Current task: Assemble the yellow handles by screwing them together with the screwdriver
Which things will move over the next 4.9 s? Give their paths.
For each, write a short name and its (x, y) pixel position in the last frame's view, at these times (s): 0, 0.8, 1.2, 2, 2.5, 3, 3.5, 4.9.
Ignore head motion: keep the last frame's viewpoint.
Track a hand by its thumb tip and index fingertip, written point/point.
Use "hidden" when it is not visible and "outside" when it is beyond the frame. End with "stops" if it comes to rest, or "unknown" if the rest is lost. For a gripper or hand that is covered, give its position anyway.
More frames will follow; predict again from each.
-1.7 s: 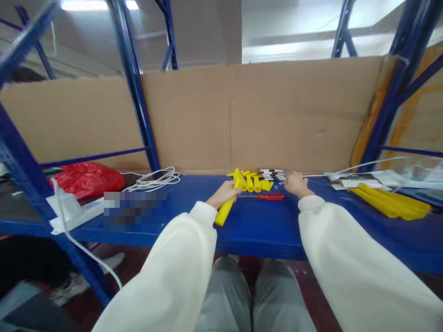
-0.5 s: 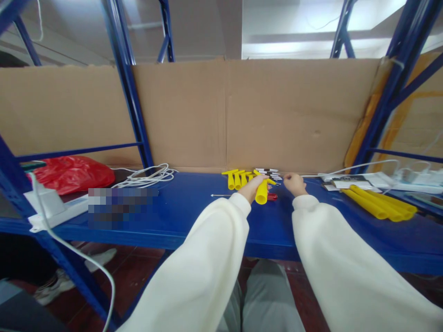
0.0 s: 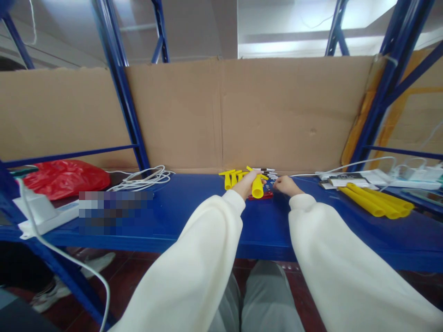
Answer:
yellow T-shaped scraper handle: (258, 184) (216, 183) (210, 188) (206, 176) (206, 178) (207, 187) (209, 193) (211, 195)
red-handled screwdriver: (256, 196) (256, 196) (256, 196) (243, 200) (245, 200) (254, 187) (255, 183) (254, 184)
left hand: (263, 172)/(267, 175) (223, 177)/(226, 169) (224, 188)/(235, 183) (207, 177)/(210, 166) (209, 172)/(204, 161) (210, 180)/(208, 172) (217, 187)/(217, 176) (221, 188)/(219, 177)
right hand: (276, 184)/(271, 185) (272, 188)/(265, 191) (268, 186)/(261, 189) (252, 193)/(253, 197) (250, 200)/(251, 199) (261, 189)/(261, 186) (262, 185)/(261, 183) (263, 184)/(261, 182)

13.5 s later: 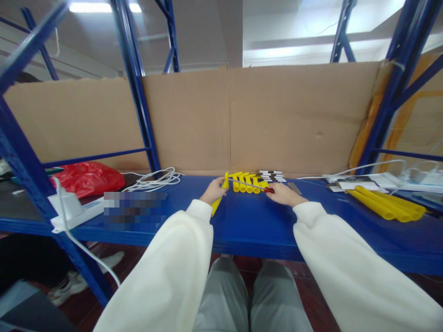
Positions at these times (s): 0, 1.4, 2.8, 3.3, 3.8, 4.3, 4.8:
yellow T-shaped scraper handle: (220, 195) (220, 194) (220, 195) (221, 193) (236, 192) stops
red-handled screwdriver: (265, 189) (266, 189) (268, 190) (261, 199) stops
left hand: (228, 190)/(231, 179) (226, 190)/(229, 178) (228, 190)/(230, 179) (227, 187)/(231, 174) (238, 190)/(250, 180) (242, 191)/(254, 182) (243, 191)/(256, 181)
right hand: (267, 192)/(266, 195) (268, 192)/(268, 192) (271, 193)/(271, 192) (260, 204)/(265, 200) (254, 191)/(254, 190) (251, 187)/(254, 189) (253, 186)/(258, 190)

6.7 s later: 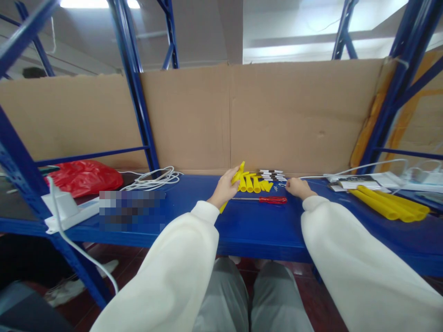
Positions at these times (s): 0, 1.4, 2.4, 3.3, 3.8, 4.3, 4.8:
yellow T-shaped scraper handle: (233, 186) (269, 186) (237, 187) stops
flat metal scraper blade: hidden (283, 182) hidden (281, 169) (295, 187) (294, 187) hidden
left hand: (237, 180)/(242, 166) (273, 176)/(278, 175) (243, 188)/(258, 182) (244, 190)/(259, 185) (244, 190)/(258, 185) (244, 190)/(259, 185) (246, 192)/(264, 187)
right hand: (289, 186)/(286, 189) (287, 180)/(285, 180) (277, 188)/(272, 192) (282, 173)/(281, 178) (292, 184)/(299, 186) (291, 182)/(299, 183) (270, 183)/(259, 176)

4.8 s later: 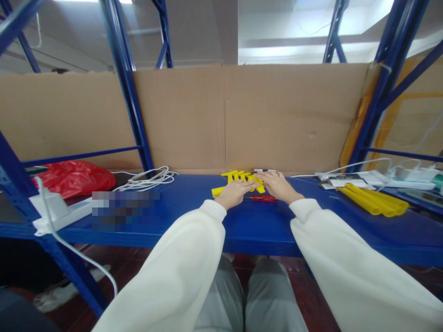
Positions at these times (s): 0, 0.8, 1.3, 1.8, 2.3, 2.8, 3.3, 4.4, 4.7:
yellow T-shaped scraper handle: (233, 188) (234, 189) (234, 190) (226, 185) (227, 186) (233, 186) (252, 173) (224, 180) (222, 179)
small yellow scraper cover plate: (261, 187) (261, 187) (259, 171) (244, 173) (246, 176) (250, 175) (268, 164) hidden hidden
left hand: (241, 190)/(258, 185) (245, 190)/(256, 186) (244, 188)/(254, 185) (233, 183)/(242, 177) (234, 184)/(243, 178) (239, 184)/(247, 179) (243, 181)/(244, 171) (222, 189)/(226, 182) (221, 187)/(222, 184)
right hand: (265, 182)/(253, 175) (265, 182)/(255, 181) (268, 177)/(263, 179) unknown

